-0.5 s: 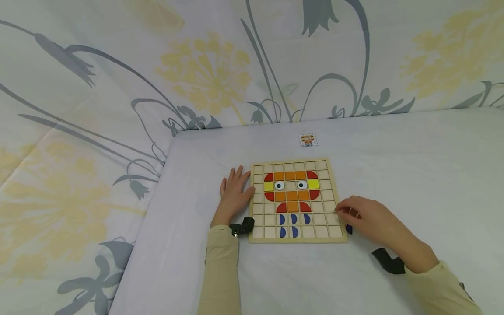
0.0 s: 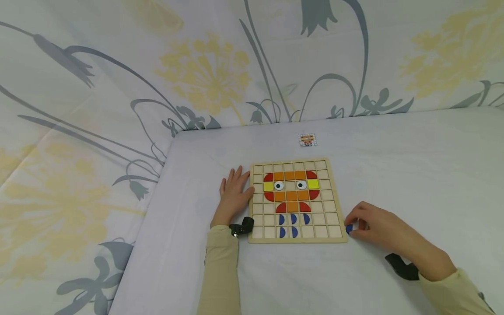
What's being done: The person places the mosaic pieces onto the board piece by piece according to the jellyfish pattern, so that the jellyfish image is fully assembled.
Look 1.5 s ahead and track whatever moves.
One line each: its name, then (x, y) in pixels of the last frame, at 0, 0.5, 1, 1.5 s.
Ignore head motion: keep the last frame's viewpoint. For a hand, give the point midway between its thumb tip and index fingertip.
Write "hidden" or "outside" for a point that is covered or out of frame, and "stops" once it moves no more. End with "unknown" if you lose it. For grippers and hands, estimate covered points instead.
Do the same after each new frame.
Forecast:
blue semicircle mosaic piece: (349, 228) (355, 230) (357, 228) (338, 220)
right hand: (349, 229) (352, 233) (353, 230) (335, 222)

